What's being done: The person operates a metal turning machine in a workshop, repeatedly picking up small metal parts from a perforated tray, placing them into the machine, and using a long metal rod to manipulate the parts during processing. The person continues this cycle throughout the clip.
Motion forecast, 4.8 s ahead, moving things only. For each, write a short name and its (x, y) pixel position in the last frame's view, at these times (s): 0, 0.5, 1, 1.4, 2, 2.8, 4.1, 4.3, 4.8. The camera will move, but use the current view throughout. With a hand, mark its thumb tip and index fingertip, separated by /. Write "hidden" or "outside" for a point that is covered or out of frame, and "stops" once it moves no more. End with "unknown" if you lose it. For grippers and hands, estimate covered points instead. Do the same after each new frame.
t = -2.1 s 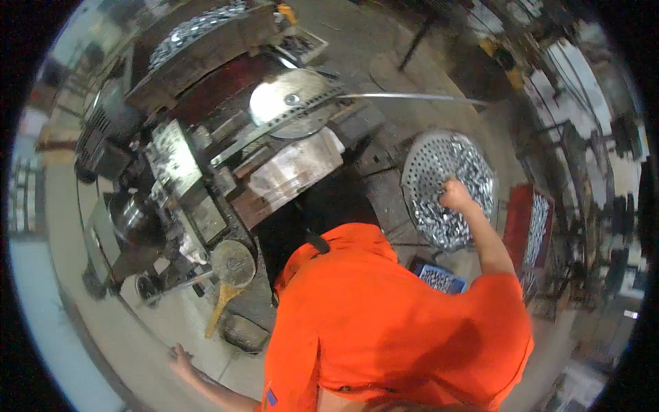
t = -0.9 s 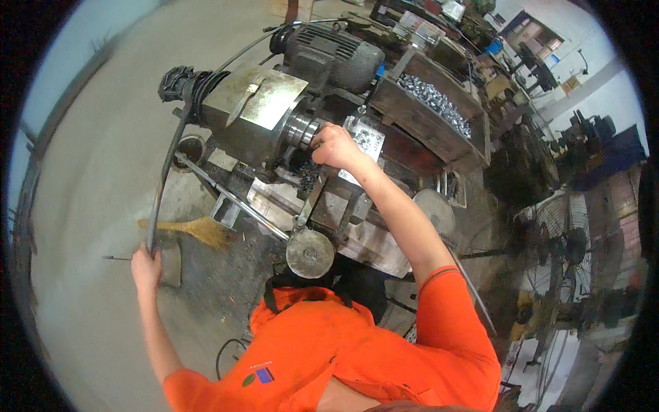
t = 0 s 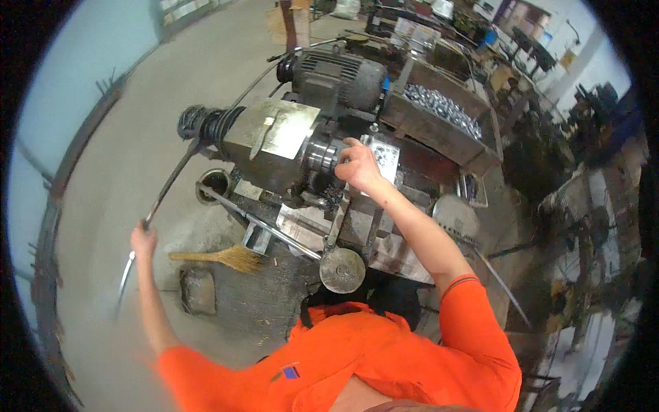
long curved metal clamping lever: (175, 175) (184, 178) (184, 178) (184, 178) (184, 178) (184, 178) (179, 176) (175, 174) (201, 177)
steel feed lever on large disc: (502, 283) (502, 283) (497, 287) (458, 298) (456, 297) (503, 290) stops
steel tool carriage block: (380, 161) (380, 161) (365, 169) (371, 167) (373, 168) stops
small shiny metal part: (341, 158) (335, 163) stops
left hand: (149, 227)/(144, 222) (245, 241)/(242, 230) (221, 219)/(220, 220) (235, 198)/(234, 210) (231, 197)/(230, 214) (251, 237)/(240, 235) (159, 246)/(149, 248) (150, 237)/(141, 242) (196, 262)/(186, 265)
right hand: (340, 168)/(341, 162) (460, 251)/(460, 244) (499, 298)/(505, 292) (453, 335)/(456, 333) (452, 333)/(454, 325) (453, 308)/(461, 297) (335, 176)/(337, 170) (332, 176)/(334, 167) (337, 178)/(340, 171)

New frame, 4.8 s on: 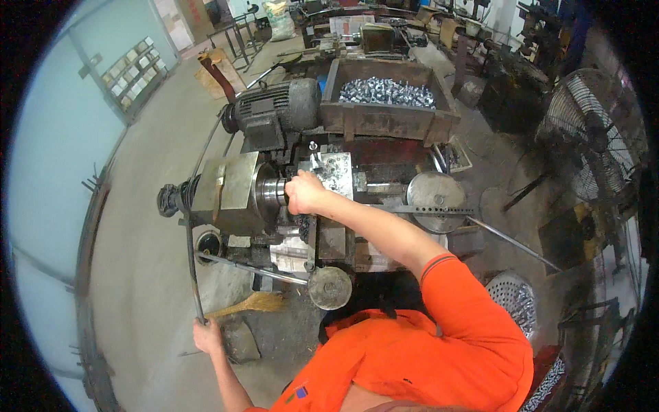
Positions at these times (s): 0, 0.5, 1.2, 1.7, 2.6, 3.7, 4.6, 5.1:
long curved metal clamping lever: (189, 245) (187, 243) (189, 259) (189, 259) (189, 259) (189, 259) (192, 259) (176, 255)
small shiny metal part: hidden hidden hidden (488, 333) (492, 323) (348, 241) (296, 188) (309, 184)
left hand: (210, 318)/(203, 323) (208, 316)/(194, 319) (278, 255)/(272, 256) (268, 249)/(265, 250) (270, 248)/(265, 248) (340, 242)/(338, 251) (214, 329)/(206, 332) (162, 316)/(161, 317)
right hand: (297, 206)/(299, 197) (377, 141)/(371, 118) (509, 297)/(511, 290) (489, 339)/(490, 331) (492, 327)/(493, 321) (360, 271)/(346, 257) (295, 198)/(294, 196) (301, 191)/(307, 186)

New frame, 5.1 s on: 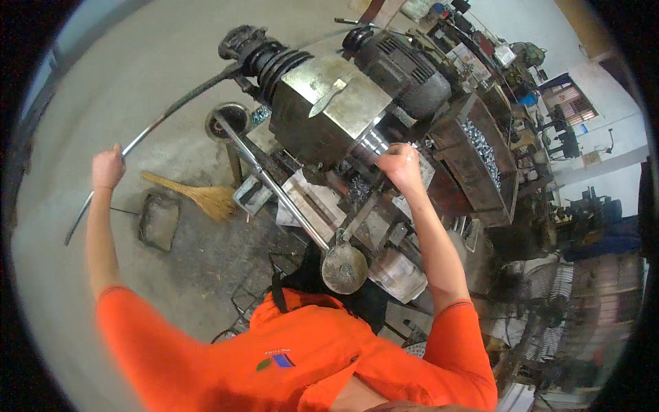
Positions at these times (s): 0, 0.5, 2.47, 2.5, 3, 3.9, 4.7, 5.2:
long curved metal clamping lever: (185, 100) (195, 98) (195, 98) (195, 98) (195, 98) (195, 98) (185, 102) (210, 126)
steel tool carriage block: (417, 180) (417, 180) (406, 176) (400, 175) (410, 178) stops
small shiny metal part: (382, 158) (363, 149) (363, 149) (363, 149) (363, 149) (363, 149) (361, 147) (376, 149)
left hand: (118, 156)/(115, 155) (228, 189)/(225, 180) (248, 145)/(241, 153) (251, 145)/(243, 153) (240, 189)/(226, 185) (190, 157)/(187, 146) (148, 161)/(137, 162) (188, 195)/(178, 191)
right hand: (383, 161)/(387, 160) (435, 252)/(437, 243) (447, 333)/(455, 331) (452, 330)/(460, 327) (396, 328)/(405, 320) (400, 179)/(401, 164) (367, 165)/(369, 160) (374, 162)/(373, 156)

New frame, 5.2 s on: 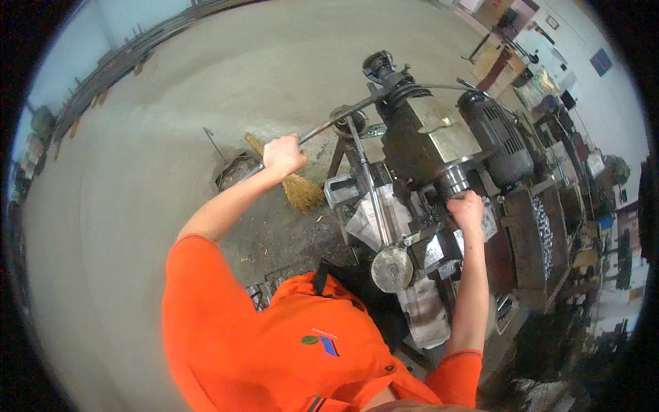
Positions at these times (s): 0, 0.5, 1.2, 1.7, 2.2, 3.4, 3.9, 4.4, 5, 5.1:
long curved metal clamping lever: (340, 115) (345, 115) (355, 104) (356, 105) (350, 104) (356, 105) (344, 102) (340, 98) (340, 93) (345, 94)
steel feed lever on large disc: (452, 402) (452, 402) (452, 402) (450, 406) (448, 404) (454, 386) (447, 401) stops
small shiny metal part: (458, 196) (491, 217) hidden hidden hidden hidden hidden hidden hidden hidden
left hand: (299, 153)/(292, 147) (305, 152)/(296, 145) (296, 149)/(286, 134) (306, 142)/(298, 139) (296, 134)/(295, 130) (304, 136)/(300, 133) (294, 136)/(289, 130) (286, 125)/(280, 123) (285, 125)/(280, 119) (290, 127)/(285, 118)
right hand: (453, 201)/(454, 197) (489, 220)/(490, 216) (507, 263)/(519, 246) (482, 367)/(485, 365) (465, 373)/(463, 379) (465, 370)/(464, 372) (459, 374)/(458, 379) stops

